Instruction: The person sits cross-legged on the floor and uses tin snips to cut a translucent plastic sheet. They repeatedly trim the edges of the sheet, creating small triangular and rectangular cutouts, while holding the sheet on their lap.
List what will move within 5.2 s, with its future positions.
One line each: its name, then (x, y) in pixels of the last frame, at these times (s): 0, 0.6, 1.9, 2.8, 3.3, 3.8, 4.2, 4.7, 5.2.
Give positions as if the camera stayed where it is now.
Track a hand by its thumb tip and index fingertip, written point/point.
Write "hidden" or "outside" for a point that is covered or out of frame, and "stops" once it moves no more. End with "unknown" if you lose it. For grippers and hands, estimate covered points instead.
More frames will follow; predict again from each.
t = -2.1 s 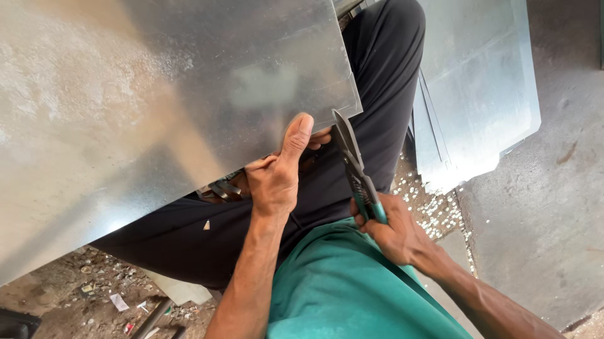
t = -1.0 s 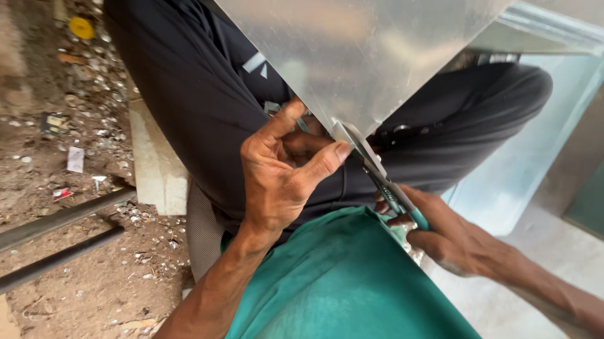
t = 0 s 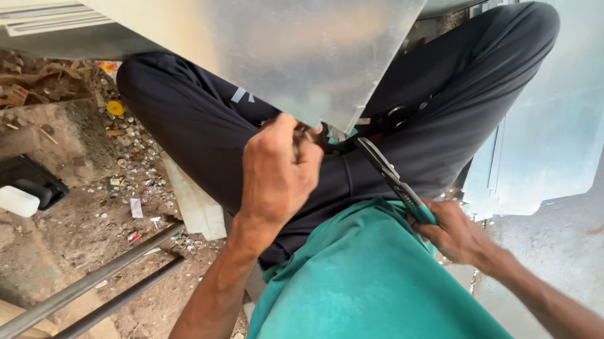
green-handled tin snips: (394, 181) (427, 164) (422, 159) (402, 157) (410, 164) (406, 141) (363, 162) (369, 166) (364, 157)
shiny sheet with white smudge: (283, 42) (228, 9) outside outside hidden hidden hidden hidden hidden
shiny scratched sheet: hidden hidden hidden outside outside outside outside (318, 11) (311, 21)
left hand: (318, 133)/(312, 126) (319, 146)/(322, 130) (416, 111)/(406, 101) (347, 98)/(338, 78) outside (42, 67)/outside (249, 125)/(264, 116) (268, 118)/(277, 106) (275, 123)/(280, 106)
right hand: (418, 224)/(415, 230) (423, 221)/(410, 217) (444, 206)/(445, 192) (409, 202)/(404, 199) (418, 199)/(411, 201) (422, 194)/(408, 174) (395, 237)/(360, 207) (394, 235)/(373, 210) (393, 223)/(372, 198)

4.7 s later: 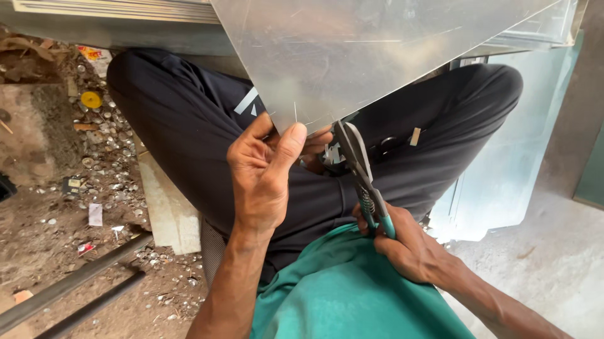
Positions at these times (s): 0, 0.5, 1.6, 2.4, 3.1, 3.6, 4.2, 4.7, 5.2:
green-handled tin snips: (364, 184) (363, 175) (391, 185) (397, 180) (408, 176) (393, 169) (387, 154) (371, 180) (390, 181)
shiny scratched sheet: (363, 42) (354, 49) (311, 71) (303, 88) (290, 76) (295, 78) (302, 81) (309, 80) (296, 78)
left hand: (300, 131)/(308, 120) (306, 137)/(311, 121) (387, 129)/(390, 124) (384, 147)/(384, 137) (354, 153)/(334, 163) (303, 165)/(287, 133) (302, 162)/(284, 131) (333, 154)/(322, 139) (344, 153)/(330, 134)
right hand: (384, 250)/(364, 225) (386, 239)/(367, 214) (392, 248)/(367, 204) (388, 232)/(371, 218) (425, 224)/(403, 203) (432, 221)/(390, 186) (429, 188)/(419, 182) (398, 238)/(369, 199) (410, 220)/(406, 218)

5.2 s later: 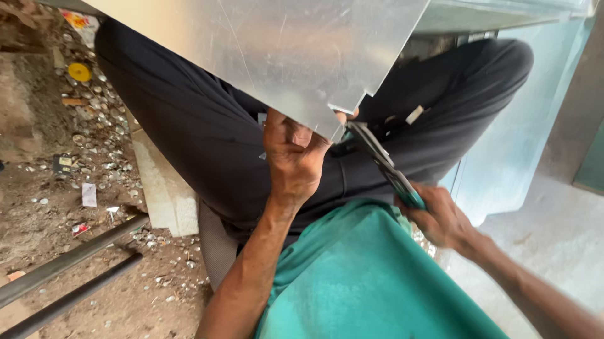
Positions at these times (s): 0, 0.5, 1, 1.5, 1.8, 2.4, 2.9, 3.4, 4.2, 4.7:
green-handled tin snips: (387, 166) (421, 186) (399, 166) (393, 165) (391, 177) (382, 194) (346, 168) (368, 190) (375, 167) (352, 152)
shiny scratched sheet: (283, 42) (273, 19) (326, 20) (338, 33) (336, 35) (352, 50) (401, 39) outside outside outside
left hand: (338, 129)/(322, 107) (310, 137)/(309, 102) (380, 117)/(388, 113) (396, 117)/(398, 108) (404, 117)/(403, 109) (265, 126)/(260, 113) (299, 125)/(266, 121) (348, 22)/(334, 87) (259, 41)/outside (240, 124)/(236, 107)
right hand: (408, 207)/(404, 205) (421, 227)/(408, 219) (400, 223)/(379, 193) (390, 211)/(378, 208) (390, 223)/(377, 201) (396, 243)/(379, 219) (374, 223)/(358, 213) (381, 225)/(376, 215) (394, 206)/(388, 205) (392, 202)/(355, 176)

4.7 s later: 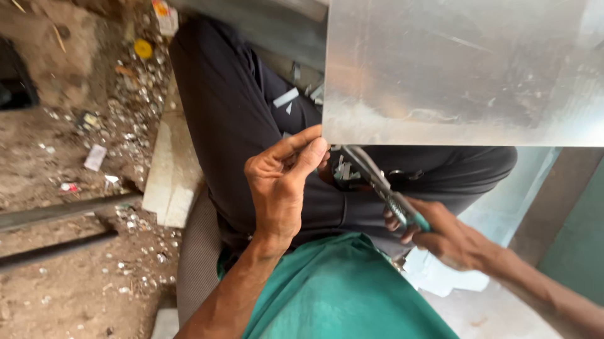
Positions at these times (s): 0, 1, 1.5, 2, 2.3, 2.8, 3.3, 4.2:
green-handled tin snips: (387, 193) (395, 225) (411, 221) (400, 207) (396, 203) (426, 213) (422, 212) (399, 209)
shiny scratched sheet: (467, 66) (525, 75) (444, 85) (446, 120) (436, 125) (391, 84) (391, 92) (394, 114)
left hand: (322, 146)/(320, 132) (393, 40)/(361, 89) (402, 142)/(409, 138) (376, 156)/(379, 153) (372, 82)/(348, 117) (451, 156)/(448, 148) (456, 158)/(449, 152) (380, 173)/(368, 143)
right hand: (419, 244)/(384, 215) (430, 261)/(420, 253) (422, 270)/(404, 244) (418, 256)/(404, 246) (421, 246)/(411, 249) (413, 260)/(399, 235) (410, 250)/(401, 248) (431, 265)/(395, 222)

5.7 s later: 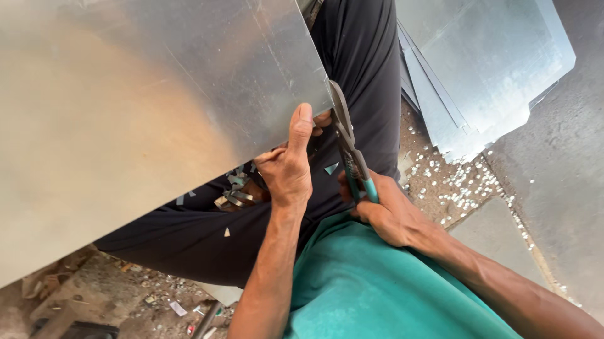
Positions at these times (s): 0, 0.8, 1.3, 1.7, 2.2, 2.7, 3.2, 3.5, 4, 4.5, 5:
green-handled tin snips: (351, 151) (353, 165) (342, 146) (345, 138) (286, 179) (275, 199) (293, 197) (314, 183) (308, 172) (314, 160) (350, 148)
shiny scratched sheet: (142, 108) outside hidden hidden hidden hidden hidden hidden hidden hidden hidden
shiny scratched sheet: hidden outside outside (7, 31) (121, 42) (185, 73) (143, 156) (141, 176) (145, 166) (109, 190) (120, 167)
left hand: (308, 101)/(309, 98) (298, 165)/(283, 141) unknown
right hand: (362, 208)/(344, 183) (374, 188)/(369, 176) (378, 178)/(371, 169) (377, 172)/(370, 161) (334, 228)/(317, 220) (315, 244)/(301, 232) (341, 222)/(320, 212) (340, 240)/(313, 213) (331, 225)/(309, 199) (354, 177)/(350, 168) (372, 205)/(348, 192)

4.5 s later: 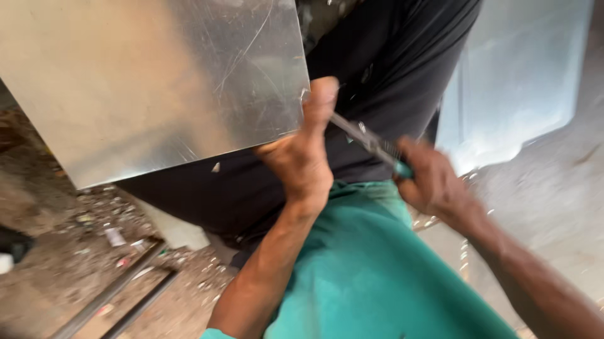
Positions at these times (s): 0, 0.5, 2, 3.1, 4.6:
green-handled tin snips: (370, 143) (415, 146) (333, 169) (415, 181) (405, 141)
shiny scratched sheet: (160, 80) (187, 62) (188, 119) (227, 95) outside
left hand: (311, 96)/(308, 102) (263, 111)/(287, 99) (222, 193)/(175, 161) (285, 174)/(281, 161) (269, 101)/(278, 78)
right hand: (403, 176)/(404, 166) (412, 210)/(392, 188) (380, 219)/(346, 186) (445, 223)/(438, 221) (418, 182)/(419, 179)

